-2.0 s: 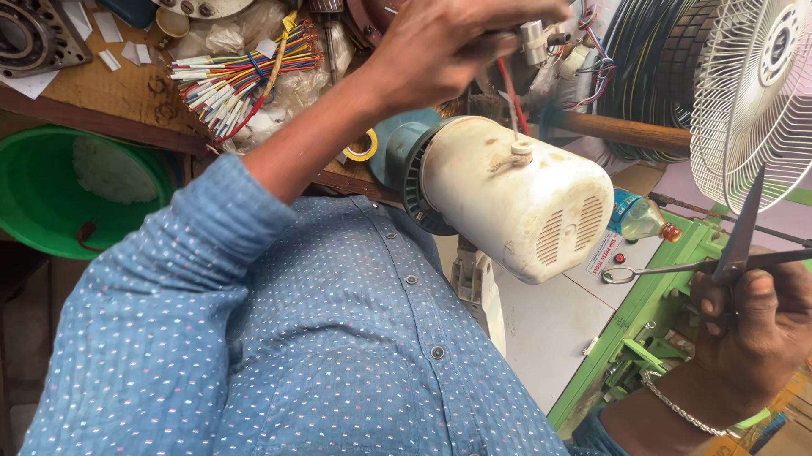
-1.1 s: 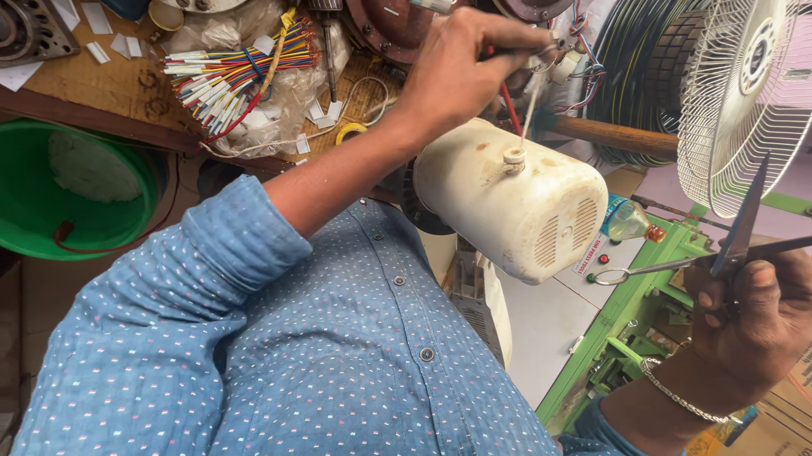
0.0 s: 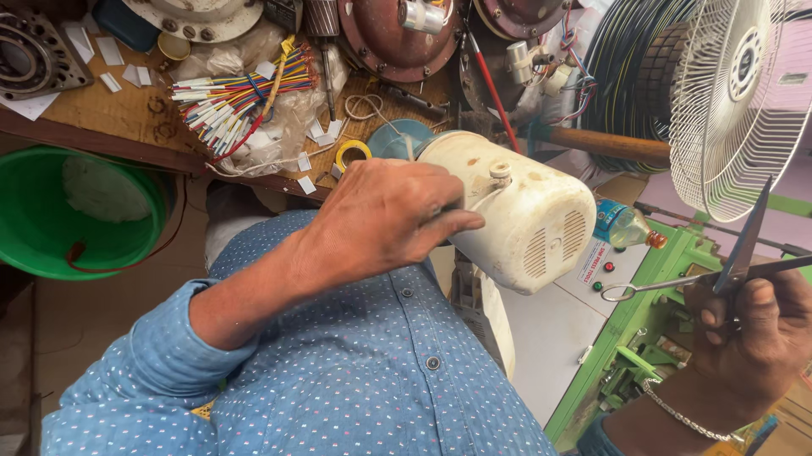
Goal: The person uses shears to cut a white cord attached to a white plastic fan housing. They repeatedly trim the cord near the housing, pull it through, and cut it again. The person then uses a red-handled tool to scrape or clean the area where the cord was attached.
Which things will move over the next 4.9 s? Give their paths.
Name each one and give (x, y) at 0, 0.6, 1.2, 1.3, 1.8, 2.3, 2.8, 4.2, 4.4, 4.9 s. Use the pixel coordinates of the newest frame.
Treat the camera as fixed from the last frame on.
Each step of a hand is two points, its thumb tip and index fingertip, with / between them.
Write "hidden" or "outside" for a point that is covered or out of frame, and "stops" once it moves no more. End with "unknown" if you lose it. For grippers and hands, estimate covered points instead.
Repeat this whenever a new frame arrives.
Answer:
large metal shears: (731, 275) (720, 279) (725, 283) (719, 286) (700, 281) (680, 288) (698, 277) (597, 203) (592, 207) (576, 225)
white cord: (480, 203) (400, 138) (428, 201) (443, 221) (403, 139) (396, 138) (423, 188) (457, 183) (458, 180) (379, 136)
left hand: (481, 222)/(452, 202) (471, 223)/(472, 204) (400, 224)/(391, 210) (413, 253)/(401, 236) (445, 204)/(484, 176) (454, 201)/(460, 177) (458, 192)/(458, 175) (440, 179)/(449, 179) (439, 178)/(450, 181) (461, 189)/(470, 157)
right hand: (766, 291)/(739, 306) (752, 292)/(726, 301) (754, 301)/(728, 310) (752, 299)/(726, 313) (738, 294)/(706, 297) (678, 306)/(672, 282) (691, 275)/(675, 245) (680, 249)/(595, 175) (677, 264)/(594, 180) (610, 282)/(576, 196)

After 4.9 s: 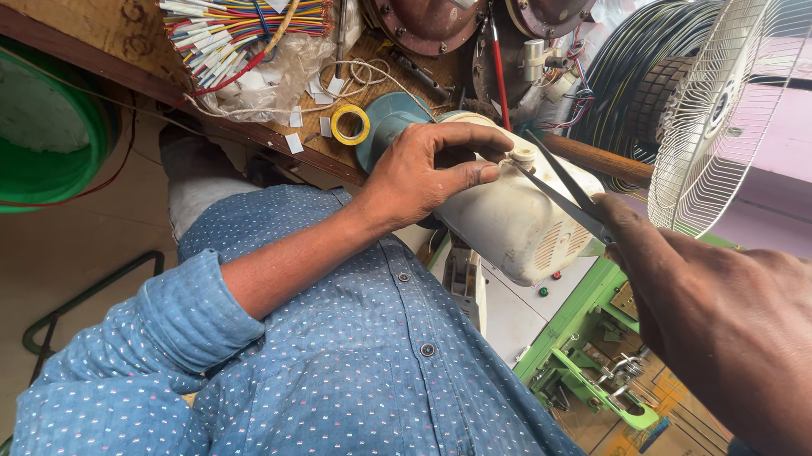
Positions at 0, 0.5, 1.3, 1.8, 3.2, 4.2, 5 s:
large metal shears: (600, 228) (600, 240) (641, 234) (633, 229) (674, 201) (611, 204) (631, 196)
white cord: (421, 108) (411, 104) (451, 104) (422, 104) (436, 101) (402, 96) (473, 107)
left hand: (497, 176)/(508, 146) (493, 169)/(499, 128) (506, 166)/(506, 146) (505, 153)/(503, 141) (502, 158)/(499, 139) (501, 161)/(494, 141) (506, 164)/(508, 148)
right hand: (626, 285)/(604, 200) (620, 248)/(608, 213) (648, 259)/(646, 211) (630, 252)/(625, 200) (676, 210)/(681, 192) (616, 221)/(601, 193) (628, 214)/(613, 192)

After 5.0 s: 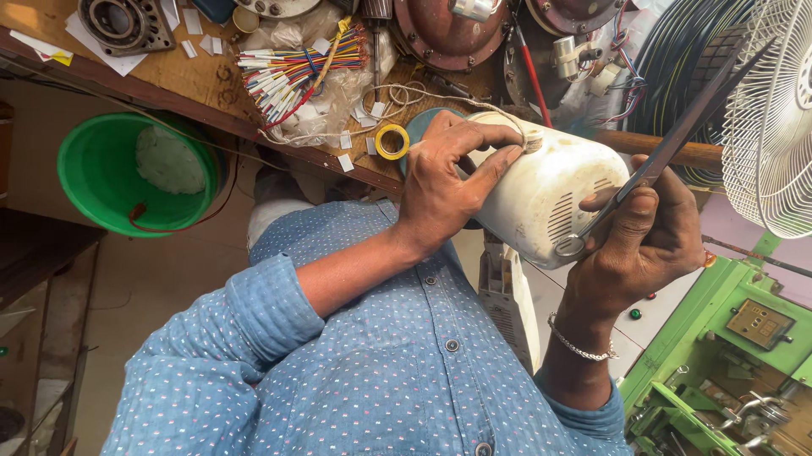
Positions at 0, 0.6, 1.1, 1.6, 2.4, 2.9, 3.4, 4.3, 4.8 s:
large metal shears: (650, 171) (653, 173) (656, 169) (660, 167) (670, 169) (667, 171) (667, 169) (627, 175) (631, 210)
white cord: (476, 104) (456, 104) (418, 92) (496, 121) (436, 100) (420, 93) (424, 94) (425, 120) (421, 117)
left hand: (514, 154)/(515, 139) (514, 154)/(515, 142) (512, 150)/(518, 133) (487, 152)/(485, 132) (519, 152)/(520, 140) (528, 143)/(526, 126) (519, 145)/(527, 121) (514, 153)/(518, 142) (506, 144)/(518, 145)
right hand: (645, 189)/(634, 171) (651, 192)/(641, 168) (655, 186)/(642, 165) (655, 183)/(646, 165) (660, 189)/(654, 166) (665, 187)/(657, 162) (663, 185)/(659, 159) (628, 177)/(630, 175) (625, 228)/(632, 191)

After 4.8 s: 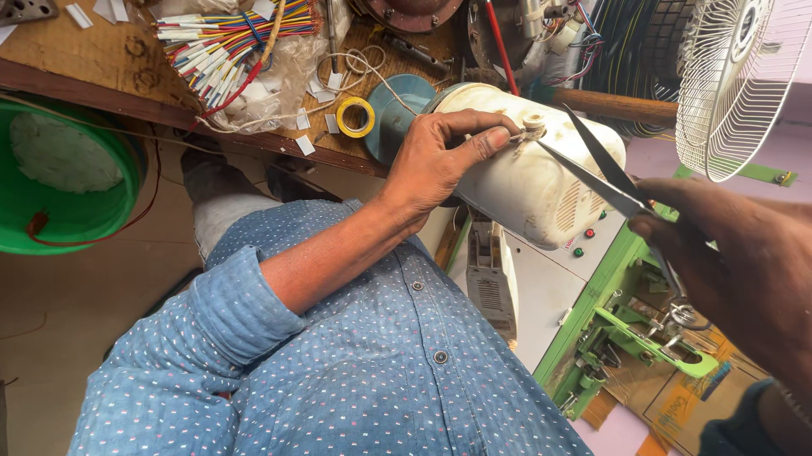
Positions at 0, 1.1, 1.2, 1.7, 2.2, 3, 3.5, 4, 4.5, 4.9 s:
large metal shears: (638, 206) (626, 173) (634, 174) (624, 180) (593, 176) (591, 198) (607, 203) (620, 200) (621, 195) (623, 190)
white cord: (406, 106) (395, 108) (392, 108) (397, 106) (409, 105) (392, 142) (402, 132) (403, 130) (393, 125) (382, 125)
left hand: (505, 137)/(513, 136) (499, 130)/(514, 131) (499, 131)/(514, 132) (501, 129)/(513, 126) (504, 140)/(512, 122) (505, 149)/(509, 137) (496, 169)/(528, 140) (508, 168)/(536, 139) (492, 167)/(523, 142) (478, 168)/(514, 152)
right hand: (634, 225)/(637, 186) (635, 194)/(630, 168) (646, 196)/(642, 169) (626, 192)/(623, 179) (624, 207)/(626, 181) (596, 207)/(615, 170) (597, 229)/(615, 141) (604, 201)/(642, 104) (629, 221)/(627, 147) (629, 216)/(604, 138)

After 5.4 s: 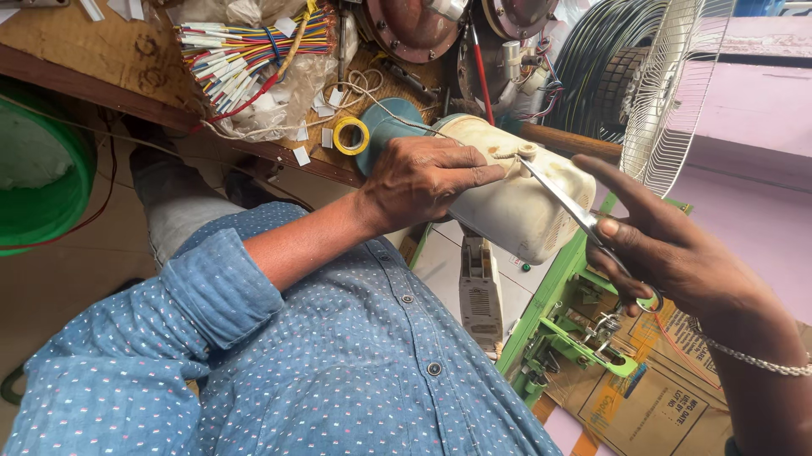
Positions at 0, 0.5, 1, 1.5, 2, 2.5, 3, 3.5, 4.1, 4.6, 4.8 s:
large metal shears: (591, 225) (587, 238) (578, 238) (590, 236) (593, 257) (596, 247) (619, 237) (614, 252) (636, 257) (666, 249) (675, 256)
white cord: (425, 128) (439, 119) (435, 115) (432, 123) (475, 147) (464, 149) (498, 197) (484, 156) (436, 110) (474, 136) (430, 114)
left hand: (466, 186)/(505, 174) (470, 187)/(509, 174) (462, 181)/(493, 163) (476, 187)/(488, 173) (476, 150)/(482, 139) (491, 159)/(491, 152) (483, 221)/(483, 228) (487, 169)/(501, 143) (491, 156)/(492, 141) (459, 124)/(456, 116) (496, 169)/(494, 143)
right hand: (609, 226)/(590, 171) (594, 254)/(577, 221) (589, 247)/(565, 225) (602, 269)/(589, 232) (612, 298)/(593, 230) (620, 289)/(602, 226) (632, 246)/(608, 204) (623, 270)/(605, 253) (639, 277)/(627, 254) (677, 258)/(666, 215) (683, 262)/(662, 218)

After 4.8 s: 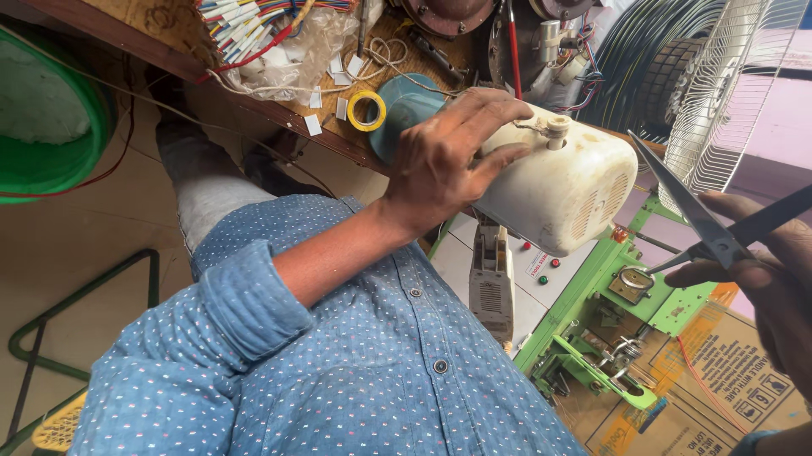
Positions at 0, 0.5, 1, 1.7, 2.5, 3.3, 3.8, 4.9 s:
large metal shears: (724, 246) (549, 274) (459, 254) (457, 255) (563, 284) (621, 283) (637, 287) (650, 286)
white cord: (450, 92) (496, 115) (521, 128) (517, 132) (530, 139) (543, 97) (526, 130) (494, 145)
left hand: (521, 149)/(519, 121) (497, 122)/(504, 106) (525, 144)/(525, 125) (526, 137)/(536, 125) (527, 147)/(533, 137) (534, 160)/(553, 124) (528, 167)/(545, 107) (528, 153)/(523, 145)
right hand: (734, 252)/(709, 205) (559, 289)/(542, 253) (466, 260)/(448, 249) (466, 264)/(449, 239) (574, 294)/(552, 263) (629, 301)/(609, 275) (637, 305)/(629, 280) (657, 302)/(647, 274)

